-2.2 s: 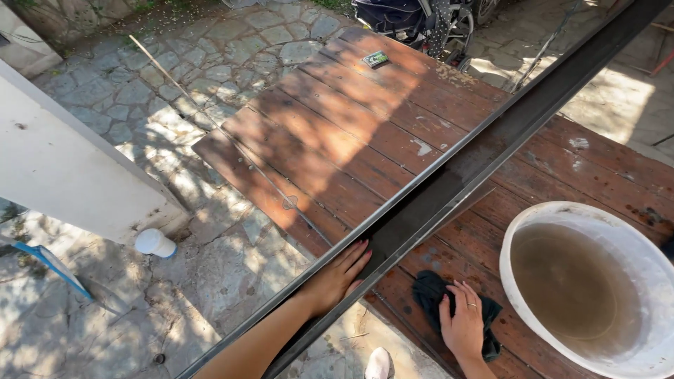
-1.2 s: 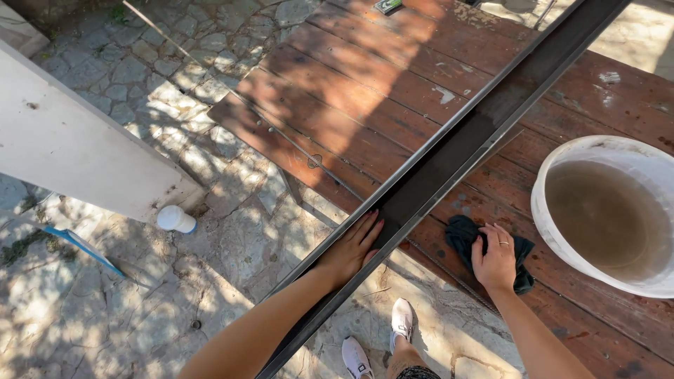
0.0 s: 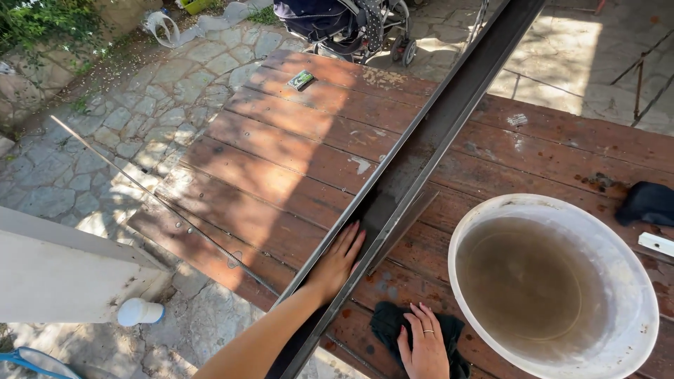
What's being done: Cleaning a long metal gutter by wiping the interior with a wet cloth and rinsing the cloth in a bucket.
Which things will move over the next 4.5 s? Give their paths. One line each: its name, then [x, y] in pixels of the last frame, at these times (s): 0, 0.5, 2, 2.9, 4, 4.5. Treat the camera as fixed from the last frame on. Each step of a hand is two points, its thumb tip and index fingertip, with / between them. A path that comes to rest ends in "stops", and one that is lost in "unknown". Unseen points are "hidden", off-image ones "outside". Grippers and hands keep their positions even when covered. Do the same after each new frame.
black sandpaper sheet: [358, 238] [286, 339] [368, 213] [351, 258] outside [321, 306]
left hand: [357, 260]/[364, 232] [292, 372]/[288, 334] [349, 239]/[372, 208] [319, 288]/[356, 259] outside [325, 335]/[328, 303]
right hand: [403, 328]/[404, 315] [403, 327]/[404, 313] [400, 329]/[403, 313] [406, 325]/[407, 313] [402, 342]/[405, 313] [403, 337]/[409, 312]

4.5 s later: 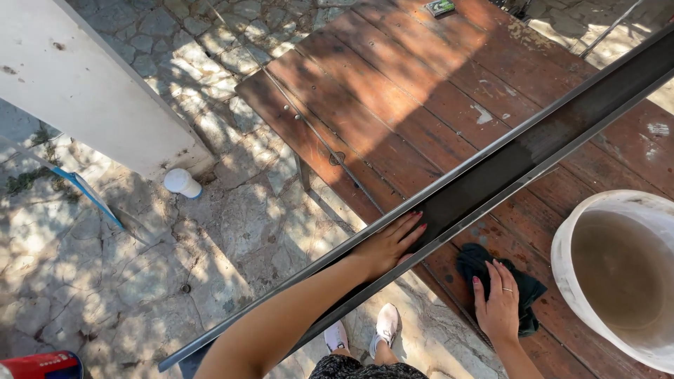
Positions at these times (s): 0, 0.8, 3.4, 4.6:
dark green cloth: [484, 278] [603, 301] [420, 225] [291, 296]
black sandpaper sheet: [417, 227] [296, 323] [265, 344] [196, 377]
left hand: [413, 253]/[425, 227] [289, 351]/[297, 312] [259, 363]/[266, 338] outside/[206, 363]
right hand: [477, 281]/[488, 262] [666, 290]/[670, 285] [383, 231]/[449, 195] [271, 304]/[331, 258]

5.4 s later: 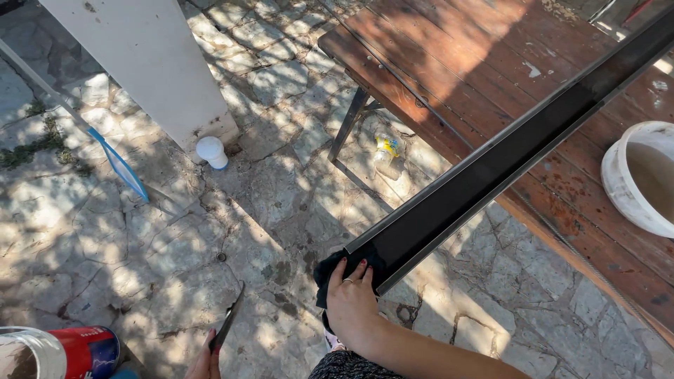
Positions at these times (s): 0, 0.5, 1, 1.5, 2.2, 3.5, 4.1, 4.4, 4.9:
dark green cloth: [343, 270] [333, 277] [577, 220] [603, 217] [614, 221] stops
black sandpaper sheet: [223, 326] [122, 368] [421, 192] [590, 189] [670, 189] outside outside [660, 190] [519, 151]
right hand: [339, 295]/[341, 260] [357, 263]/[336, 266] [574, 233]/[557, 226] [624, 217]/[613, 215] [668, 196]/[669, 198] outside outside outside [530, 169]/[527, 156]

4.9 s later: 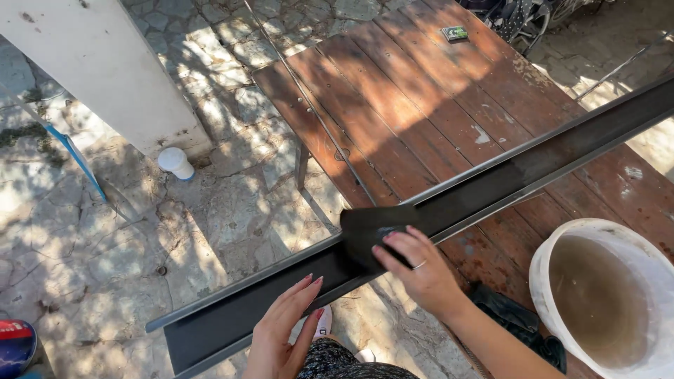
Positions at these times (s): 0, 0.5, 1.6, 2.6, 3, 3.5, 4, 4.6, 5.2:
black sandpaper sheet: [377, 236] [381, 233] [411, 224] [427, 214] [427, 216] [464, 204] [462, 209] [445, 221] [419, 219]
left hand: [317, 313]/[324, 280] [365, 262]/[385, 246] [407, 243]/[420, 217] [424, 230]/[431, 207] [425, 236]/[433, 212] [458, 226]/[461, 203] [461, 228]/[470, 206] [420, 231]/[456, 220] [417, 240]/[428, 214]
right hand: [391, 257]/[377, 245] [409, 276]/[412, 251] [465, 293]/[465, 278] [484, 311]/[484, 296] [484, 315]/[484, 299] [486, 309]/[485, 296] stops

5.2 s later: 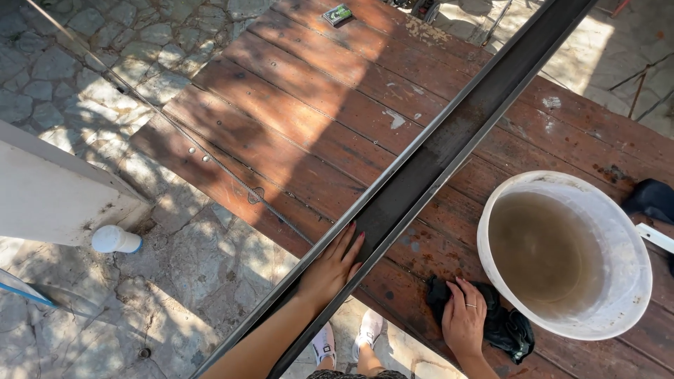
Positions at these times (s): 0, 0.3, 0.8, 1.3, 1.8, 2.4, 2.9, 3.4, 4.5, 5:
black sandpaper sheet: [356, 242] [346, 251] [340, 258] [328, 275] [300, 301] [286, 324] [272, 335] [256, 362] outside [246, 369]
left hand: [360, 264]/[363, 234] [350, 276]/[348, 242] [345, 282]/[344, 248] [328, 300]/[335, 270] [303, 332]/[306, 296] [284, 355]/[290, 316] [270, 366]/[276, 325] outside/[259, 348] outside outside/[255, 355]
right hand: [453, 298]/[449, 284] [452, 300]/[449, 285] [453, 300]/[450, 285] [454, 296]/[451, 282] [456, 296]/[451, 283] [458, 294]/[455, 280] [454, 293]/[452, 280] [460, 294]/[464, 277] [458, 290]/[463, 272] [459, 288]/[463, 270]

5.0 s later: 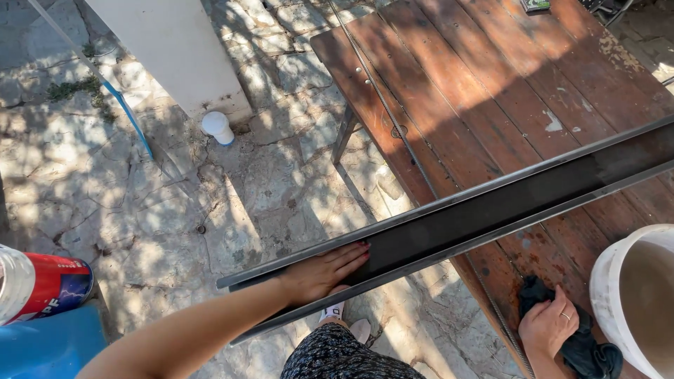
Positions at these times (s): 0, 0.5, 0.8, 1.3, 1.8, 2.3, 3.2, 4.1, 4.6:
black sandpaper sheet: [360, 261] [428, 244] [418, 239] [475, 215] [491, 208] [503, 203] [490, 207] [484, 211] [492, 205]
left hand: [351, 284]/[367, 255] [424, 266]/[436, 237] [415, 265]/[424, 233] [470, 240]/[479, 211] [484, 233]/[498, 204] [497, 227]/[512, 199] [485, 233]/[498, 201] [473, 235]/[492, 207] [474, 221]/[500, 203]
right hand: [549, 300]/[560, 287] [548, 305]/[562, 288] [548, 305]/[562, 289] [543, 307]/[559, 292] [543, 310]/[551, 293] [535, 314]/[545, 295] [539, 311]/[546, 293] stops

